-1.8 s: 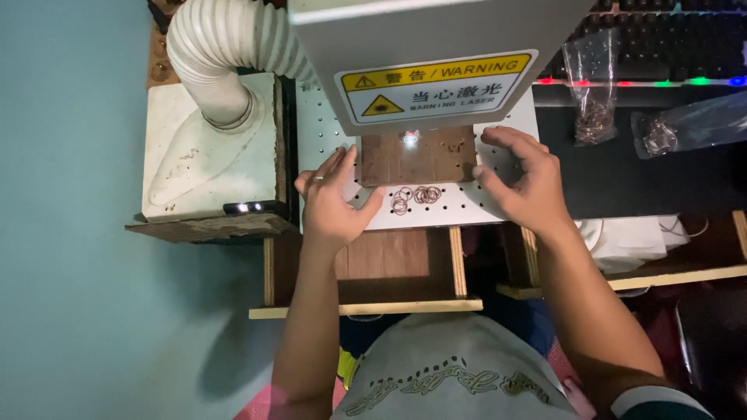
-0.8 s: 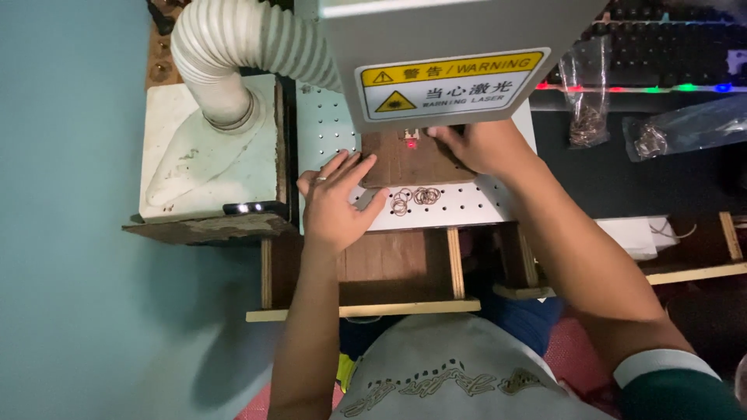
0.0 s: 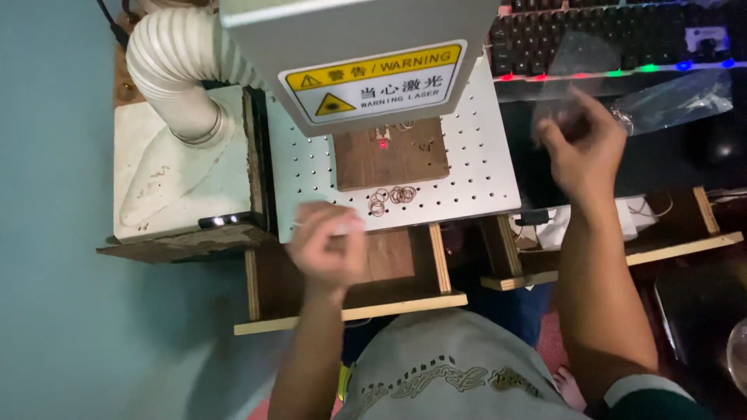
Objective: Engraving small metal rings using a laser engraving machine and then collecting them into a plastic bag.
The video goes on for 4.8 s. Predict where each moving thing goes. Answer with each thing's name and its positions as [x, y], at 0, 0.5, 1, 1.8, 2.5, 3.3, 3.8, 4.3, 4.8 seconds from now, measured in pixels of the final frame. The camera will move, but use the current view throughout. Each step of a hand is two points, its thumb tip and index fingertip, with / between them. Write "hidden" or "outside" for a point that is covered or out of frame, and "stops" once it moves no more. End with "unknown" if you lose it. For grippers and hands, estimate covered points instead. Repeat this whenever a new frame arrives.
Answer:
small clear plastic bag of rings: [572, 93] [486, 216] [470, 227] [532, 202] [557, 138] [546, 165] stops
small stack of metal rings: hidden hidden hidden hidden [386, 197] [438, 247] [436, 259] [444, 264] [442, 272]
left hand: [362, 216]/[357, 213] [462, 243]/[449, 190] [461, 259]/[448, 212] [467, 259]/[454, 221] [397, 202]/[393, 199] [422, 250]/[426, 248] [435, 266]/[434, 262] [445, 271]/[439, 265] [440, 279]/[449, 279]
right hand: [540, 122]/[557, 95] [559, 196]/[529, 196] [498, 224]/[483, 211] [557, 207]/[550, 193] [566, 129]/[565, 121] [465, 253]/[474, 241] [433, 270]/[442, 260] [443, 273]/[449, 254] [439, 283]/[446, 268]

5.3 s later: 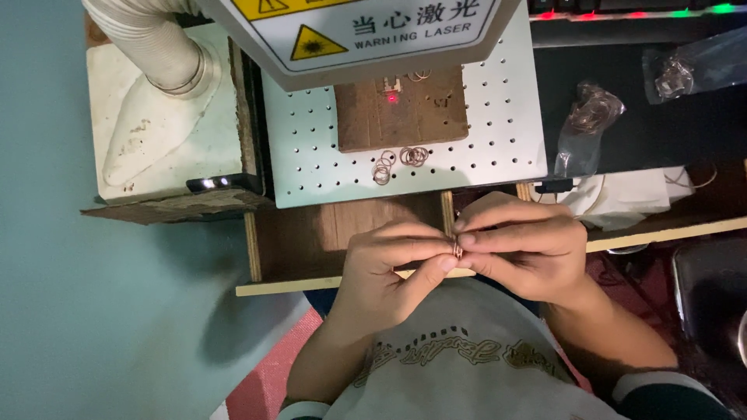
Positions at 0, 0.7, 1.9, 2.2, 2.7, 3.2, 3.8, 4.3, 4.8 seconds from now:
small clear plastic bag of rings: [587, 125] [587, 125] [587, 125] [587, 125] [587, 125] [587, 125] [591, 39] [587, 51] [587, 51]
long bluish plastic bag of rings: [694, 69] [694, 69] [694, 69] [694, 69] outside [725, 17] stops
small stack of metal rings: [458, 250] [462, 273] [419, 276] [400, 267] [372, 261] [364, 254] [366, 177] [369, 175] hidden
left hand: [451, 256]/[460, 248] [465, 290]/[466, 265] [421, 291]/[382, 250] [405, 282]/[372, 245] [379, 275]/[348, 246] [371, 264]/[345, 238] [366, 181]/[357, 171] [370, 180]/[367, 177] [376, 185]/[374, 179]
right hand: [453, 256]/[461, 244] [460, 274]/[465, 273] [705, 150]/[731, 118] outside outside [640, 155]/[617, 104] [591, 41]/[620, 14] [569, 101]/[585, 91] [432, 183]/[436, 173]

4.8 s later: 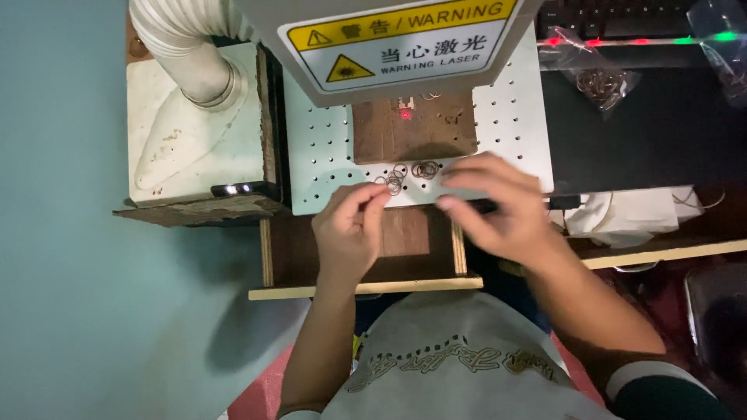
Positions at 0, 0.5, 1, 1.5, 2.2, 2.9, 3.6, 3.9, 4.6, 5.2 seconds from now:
small metal ring: [388, 190] [409, 206] [405, 171] [408, 109] [404, 112] stops
left hand: [387, 195]/[386, 189] [406, 207]/[401, 198] [393, 168]/[392, 166] [393, 141]/[385, 130] [398, 119]/[397, 112] [395, 117]/[395, 112] [378, 175]/[344, 121] [372, 166]/[350, 125] stops
right hand: [441, 194]/[445, 184] [412, 211]/[410, 209] [410, 169]/[412, 172] [419, 112]/[416, 108] [417, 112]/[416, 108] [414, 114]/[412, 106] [464, 162]/[471, 112] [464, 157]/[470, 118] [462, 158]/[468, 122] [463, 159]/[468, 124]

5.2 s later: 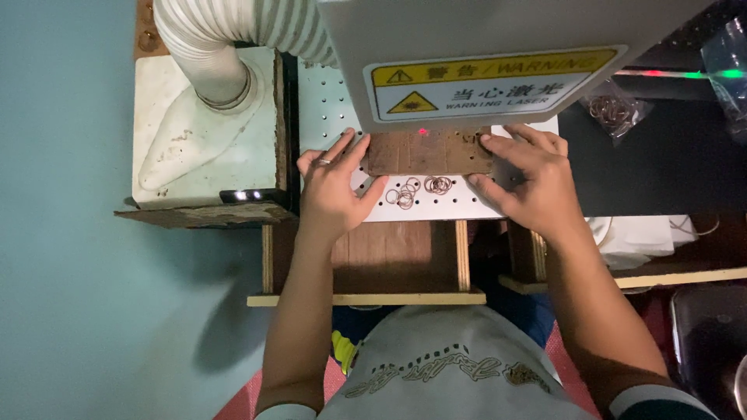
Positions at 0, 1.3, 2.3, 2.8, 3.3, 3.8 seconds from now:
small metal ring: [392, 196] [392, 196] [392, 196] [391, 198] [405, 191] [422, 125]
left hand: [384, 180]/[366, 138] [385, 182]/[365, 134] [377, 178]/[358, 139] [391, 205]/[388, 206] [392, 191]/[400, 186] [403, 152]/[394, 137]
right hand: [477, 177]/[485, 143] [477, 183]/[489, 140] [443, 124]/[439, 108] [467, 93]/[466, 81] [409, 192]/[409, 201] [441, 128]/[436, 124]

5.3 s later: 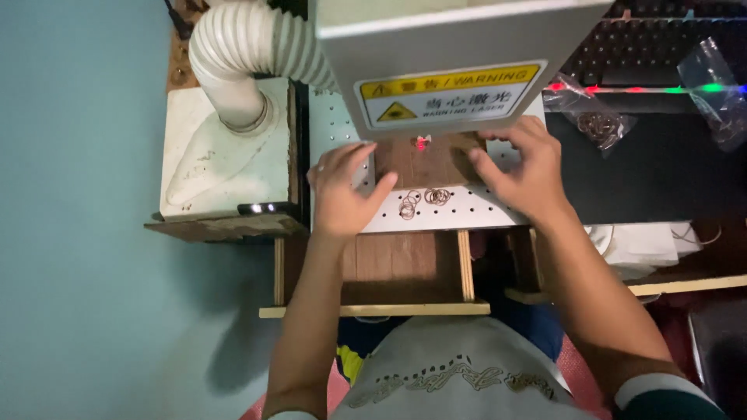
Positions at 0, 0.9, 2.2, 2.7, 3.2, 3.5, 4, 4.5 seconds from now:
small metal ring: hidden hidden hidden hidden hidden hidden [436, 196] [421, 191]
left hand: [394, 174]/[376, 143] [391, 194]/[369, 154] [390, 195]/[369, 155] [391, 195]/[367, 153] [385, 191]/[369, 163] [398, 205]/[394, 195] [438, 204]/[434, 202] [423, 198]/[419, 195]
right hand: [467, 152]/[481, 141] [466, 190]/[475, 146] [468, 189]/[478, 147] [468, 193]/[478, 144] [476, 154]/[489, 124] [432, 135]/[434, 119] [451, 119]/[453, 98] [449, 165]/[446, 155]

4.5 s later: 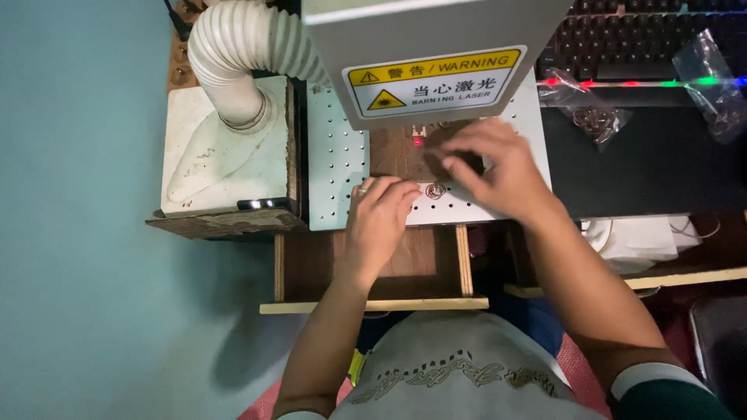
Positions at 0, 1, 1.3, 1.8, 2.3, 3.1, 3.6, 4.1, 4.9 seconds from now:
small metal ring: [419, 187] [419, 140] stops
left hand: [420, 193]/[417, 190] [408, 153]/[400, 138] [411, 147]/[408, 139] [407, 141]/[409, 136] [410, 144]/[411, 137] [390, 191]/[365, 150] stops
right hand: [446, 160]/[443, 151] [426, 143]/[430, 138] [429, 141]/[431, 138] [429, 141]/[429, 139] [427, 142]/[421, 135] [461, 185]/[470, 142] stops

